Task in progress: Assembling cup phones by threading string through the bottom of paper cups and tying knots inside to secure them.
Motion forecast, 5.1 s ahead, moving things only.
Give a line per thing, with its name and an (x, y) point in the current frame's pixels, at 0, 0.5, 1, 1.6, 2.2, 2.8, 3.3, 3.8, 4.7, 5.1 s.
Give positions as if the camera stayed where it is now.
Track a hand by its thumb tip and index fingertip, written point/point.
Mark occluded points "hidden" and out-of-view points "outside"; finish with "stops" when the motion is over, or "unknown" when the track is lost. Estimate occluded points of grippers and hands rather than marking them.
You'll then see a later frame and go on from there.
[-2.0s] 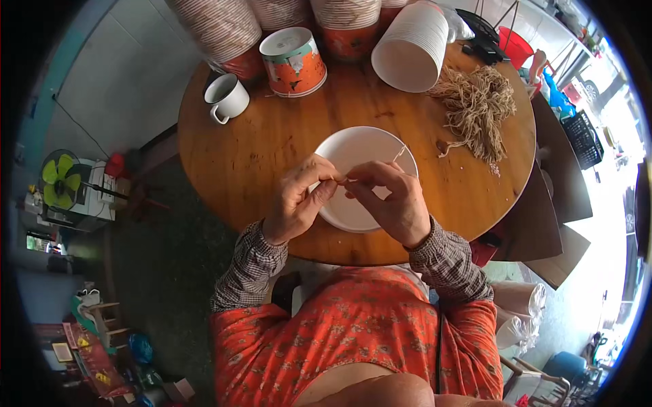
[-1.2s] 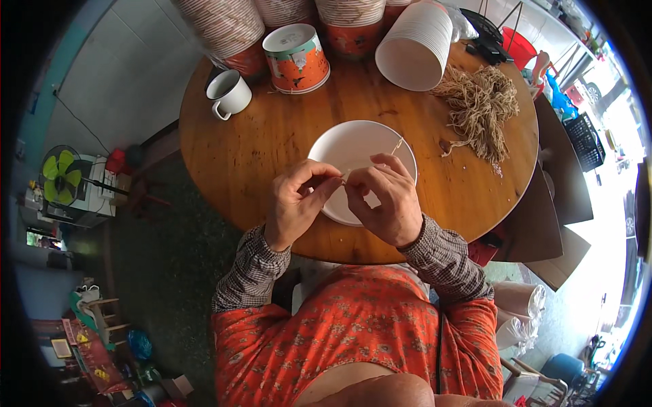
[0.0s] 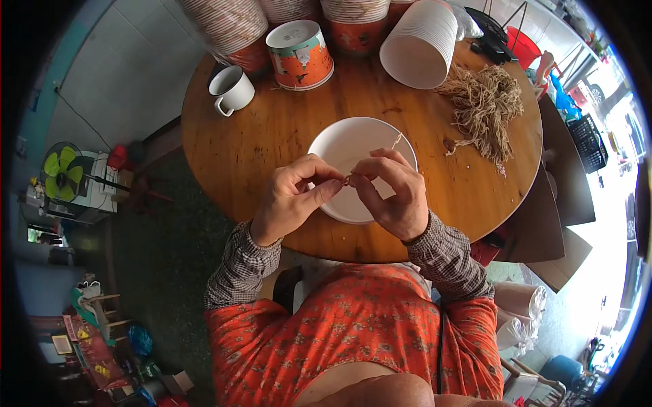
orange printed paper cup: (363, 170) (363, 170) (368, 176) (381, 151) (382, 136) (342, 57) (291, 41) (308, 46) (300, 44) (300, 44)
piece of tan string: (347, 180) (352, 176) (363, 179) (410, 121) (412, 102) hidden hidden hidden hidden hidden
left hand: (338, 185)/(339, 179) (338, 185)/(337, 170) (341, 197)/(339, 194) (349, 199)/(356, 192) (345, 174)/(348, 168) (290, 74)/(288, 73) (280, 68)/(256, 70) (306, 59)/(282, 38) (371, 60)/(362, 58) (370, 68)/(367, 63)
right hand: (359, 180)/(358, 174) (368, 178)/(373, 171) (391, 177)/(379, 160) (430, 167)/(432, 159) (416, 188)/(416, 157) (428, 138)/(418, 136) (424, 141)/(416, 144) (430, 141)/(423, 146) (425, 88)/(435, 78) (424, 90)/(433, 77)

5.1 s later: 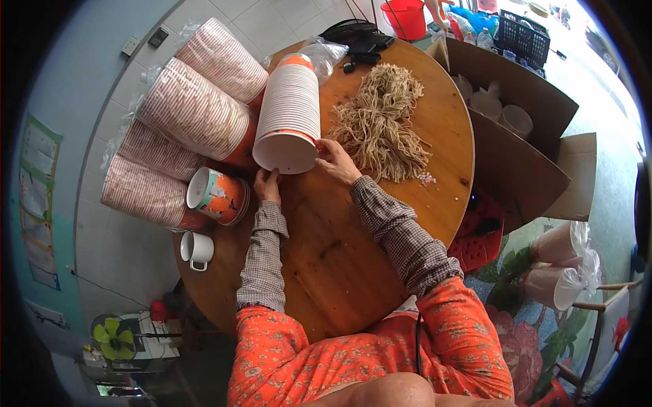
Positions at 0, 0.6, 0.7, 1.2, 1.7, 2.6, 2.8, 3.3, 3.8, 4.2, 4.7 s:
orange printed paper cup: (286, 151) (261, 219) (253, 230) stops
piece of tan string: hidden hidden hidden hidden hidden (337, 203) (338, 210) (340, 227) (332, 207) stops
left hand: (276, 168)/(272, 165) (244, 249)/(236, 233) (239, 262)/(223, 246) (280, 270)/(273, 256) (309, 244)/(311, 239) (308, 237)/(317, 236) (298, 239)/(307, 239) (311, 238)/(319, 238) (282, 237)/(308, 256) (300, 241)/(311, 254) (300, 243)/(297, 243)
right hand: (315, 162)/(318, 141) (353, 147)/(355, 143) (359, 155)/(359, 151) (365, 167)/(371, 162) (341, 188)/(344, 184) (324, 246)/(326, 245) (328, 197)/(332, 200) (339, 184)/(342, 178) (311, 245)/(312, 243) (312, 250)/(314, 248) (309, 241)/(309, 236)

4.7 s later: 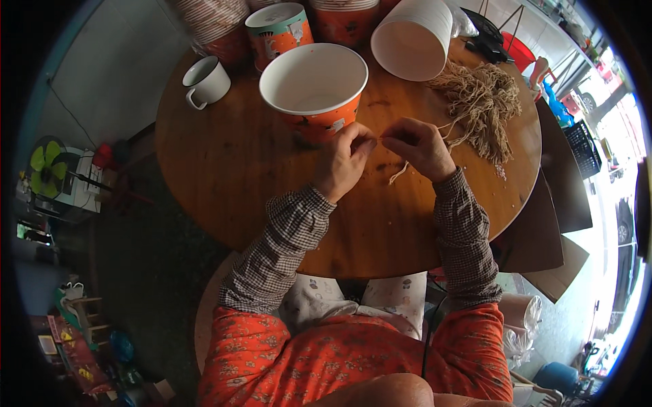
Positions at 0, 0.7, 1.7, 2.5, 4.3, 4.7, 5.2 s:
orange printed paper cup: (315, 90) (307, 88) (344, 94) (337, 94) (319, 97) (313, 98) (325, 103)
piece of tan string: (444, 127) (423, 119) (431, 124) (432, 125) (429, 133) (434, 136) (426, 135)
left hand: (374, 138)/(370, 135) (312, 119)/(305, 112) (334, 138)/(340, 101) (339, 141)/(352, 107) (352, 136)/(343, 134) (332, 131)/(330, 117) (343, 132)/(342, 111)
right hand: (386, 143)/(387, 138) (367, 124)/(369, 125) (366, 135)/(370, 133) (369, 134)/(372, 132) (357, 143)/(360, 140) (370, 122)/(368, 123) (362, 131)/(366, 121)

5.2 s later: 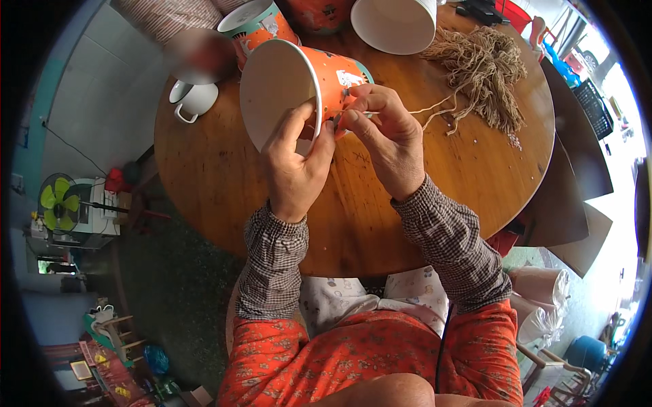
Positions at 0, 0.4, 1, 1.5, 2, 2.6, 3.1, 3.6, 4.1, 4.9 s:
orange printed paper cup: (301, 95) (303, 94) (302, 96) (294, 111) (271, 130) (308, 111) (379, 167) stops
piece of tan string: (421, 111) (423, 111) (421, 110) (418, 109) (404, 113) (440, 129) (433, 181) (428, 160) (435, 150) (434, 167)
left hand: (327, 123)/(322, 100) (331, 125)/(323, 101) (334, 127)/(328, 103) (320, 127)/(324, 120) (291, 128)/(291, 126) (357, 92)/(362, 98) (391, 139)/(391, 142) (418, 164)/(414, 167) (417, 167)/(417, 172) (425, 173)/(428, 172)
right hand: (348, 117)/(351, 106) (346, 119)/(351, 109) (342, 121)/(347, 113) (340, 126)/(346, 115) (335, 139)/(341, 127) (363, 150)/(355, 144) (462, 187)/(460, 176) (433, 138)/(430, 128) (426, 170)/(425, 161) (434, 181)/(436, 169)

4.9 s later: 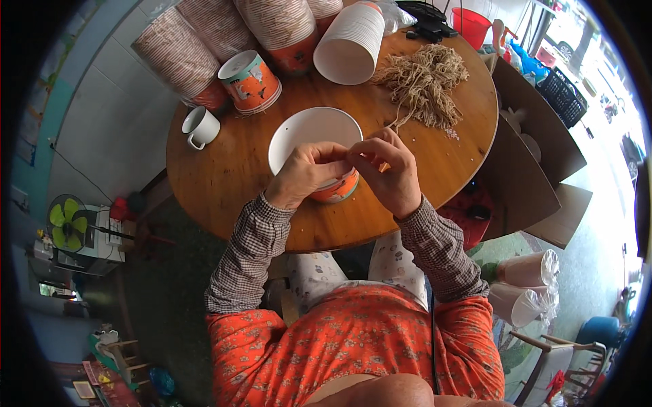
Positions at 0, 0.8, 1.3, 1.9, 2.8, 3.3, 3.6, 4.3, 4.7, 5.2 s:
orange printed paper cup: (317, 153) (317, 153) (317, 153) (317, 153) (317, 153) (317, 153) (317, 153) (318, 166) (292, 150) (292, 150)
piece of tan string: (354, 153) (357, 149) (356, 150) (352, 153) (363, 154) (364, 152) (362, 149) (365, 145) (318, 178) (331, 179)
left hand: (349, 157)/(355, 158) (344, 155)/(344, 156) (345, 157)/(343, 155) (335, 151)/(345, 155) (348, 162)/(348, 158) (353, 158)/(350, 156) (356, 164)/(353, 160) (326, 195)/(323, 194) (256, 189)/(262, 180) (326, 212)/(355, 216)
right hand: (355, 161)/(354, 153) (357, 163)/(358, 156) (355, 167)/(357, 158) (354, 162)/(353, 153) (374, 148)/(378, 142) (367, 165)/(367, 162) (369, 161)/(367, 154) (411, 127)/(415, 126) (383, 175)/(366, 169) (375, 163)/(363, 162)

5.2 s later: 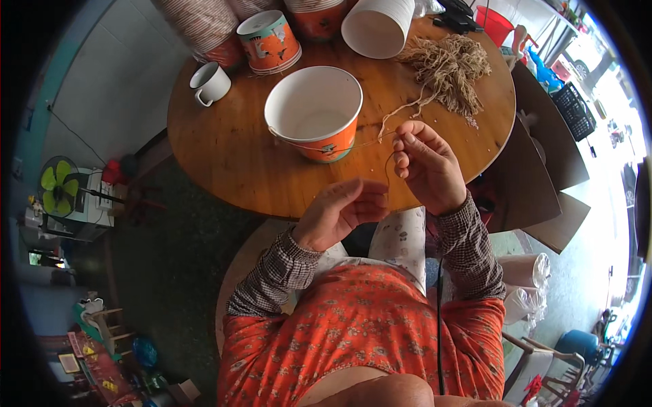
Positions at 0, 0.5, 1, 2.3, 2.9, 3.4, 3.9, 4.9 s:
orange printed paper cup: (315, 113) (315, 113) (315, 113) (315, 113) (315, 113) (310, 109) (295, 129) hidden
piece of tan string: (365, 142) (377, 154) (375, 159) (349, 175) (341, 173) (344, 140) (346, 108) (343, 113)
left hand: (352, 178)/(381, 186) (396, 204)/(392, 208) (387, 196)/(391, 185) (365, 196)/(360, 201) (360, 195)/(359, 191) (381, 144)/(381, 116) (291, 167)/(292, 140) unknown
right hand: (413, 133)/(401, 130) (418, 154)/(408, 152) (413, 160)/(404, 158) (376, 206)/(375, 204) (376, 196)/(376, 193) outside (387, 135)/(386, 131) (349, 163)/(351, 161)

